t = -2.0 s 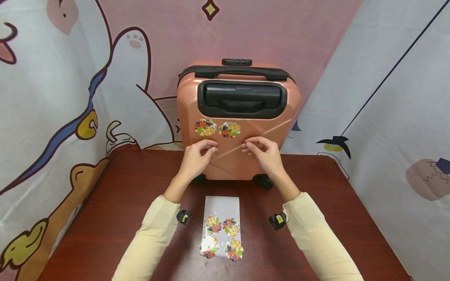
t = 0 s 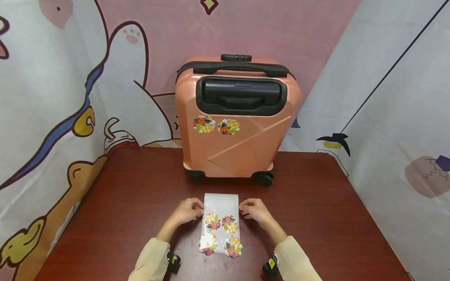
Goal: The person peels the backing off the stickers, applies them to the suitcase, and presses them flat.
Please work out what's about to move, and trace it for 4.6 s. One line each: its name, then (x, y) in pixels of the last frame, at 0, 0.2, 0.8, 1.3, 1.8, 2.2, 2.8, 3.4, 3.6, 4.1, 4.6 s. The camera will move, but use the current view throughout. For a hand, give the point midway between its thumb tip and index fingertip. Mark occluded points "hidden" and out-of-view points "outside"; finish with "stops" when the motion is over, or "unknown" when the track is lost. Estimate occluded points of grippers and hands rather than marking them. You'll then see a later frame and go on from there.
colorful fruit sticker: (230, 224) (231, 224) (229, 221) (228, 219) (230, 215) (231, 213) stops
colorful fruit sticker: (212, 222) (213, 221) (211, 218) (211, 215) (213, 211) stops
left hand: (208, 212) (208, 212) (209, 210) (208, 206) (210, 204) stops

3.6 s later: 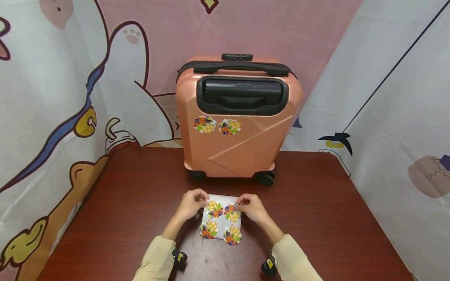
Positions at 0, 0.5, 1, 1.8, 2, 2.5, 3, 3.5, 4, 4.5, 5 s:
colorful fruit sticker: (233, 212) (232, 213) (233, 211) (232, 205) (231, 203) (229, 201) (228, 199) (225, 189) (217, 170) (213, 159) (209, 151)
left hand: (213, 202) (213, 200) (211, 202) (211, 196) (216, 197) (224, 201) (224, 199) (222, 187) (214, 169) (209, 158) (205, 150)
right hand: (240, 207) (241, 207) (244, 207) (244, 202) (243, 200) (241, 198) (241, 197) (237, 188) (230, 169) (225, 158) (221, 150)

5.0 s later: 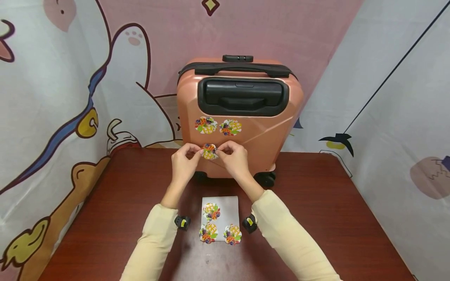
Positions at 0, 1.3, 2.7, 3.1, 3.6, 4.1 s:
colorful fruit sticker: (210, 151) (206, 143) stops
left hand: (206, 150) (202, 142) (201, 145) stops
right hand: (222, 151) (219, 143) (212, 142) (211, 151) (210, 148) (210, 141)

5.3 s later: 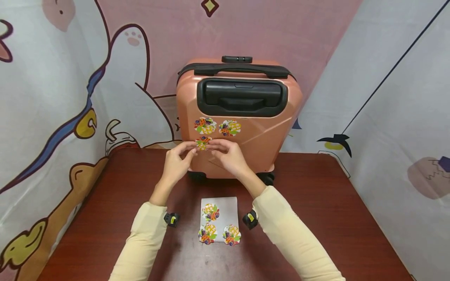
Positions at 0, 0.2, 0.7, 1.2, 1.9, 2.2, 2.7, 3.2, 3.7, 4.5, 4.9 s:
left hand: (202, 147) (201, 147) (201, 147) (201, 147) (202, 151) (202, 154) (202, 161) (201, 177) (202, 198) (207, 208) (207, 209)
right hand: (214, 147) (215, 143) (217, 146) (216, 146) (221, 154) (223, 159) (231, 171) (238, 189) (242, 204) (240, 211) (240, 211)

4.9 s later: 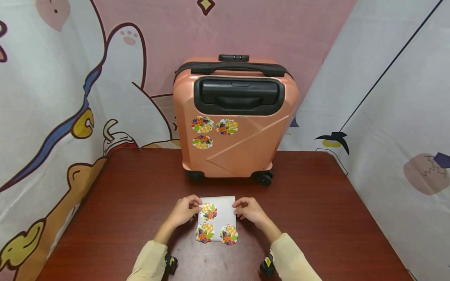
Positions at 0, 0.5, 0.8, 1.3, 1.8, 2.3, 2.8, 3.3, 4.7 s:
colorful fruit sticker: (209, 211) (209, 208) (210, 207) (211, 206) (217, 206) (217, 206) (217, 207) (219, 208) (221, 202)
left hand: (206, 207) (207, 204) (207, 204) (209, 204) (214, 204) (215, 203) (215, 203) (214, 203) (210, 201)
right hand: (238, 210) (240, 207) (240, 206) (237, 199) (227, 200) (227, 202) (228, 203) (229, 203) (233, 200)

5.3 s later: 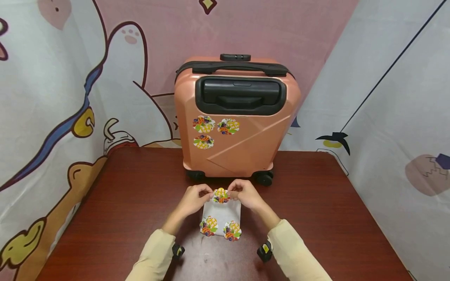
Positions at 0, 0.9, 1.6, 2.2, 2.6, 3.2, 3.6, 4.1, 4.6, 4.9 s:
colorful fruit sticker: (221, 196) (225, 173) (228, 161) stops
left hand: (218, 196) (222, 171) (224, 160) (225, 158) (225, 158) (224, 158) (224, 162) stops
right hand: (232, 194) (237, 171) (239, 160) (240, 157) (240, 157) (241, 156) (238, 159) (236, 156) (235, 163) (233, 154)

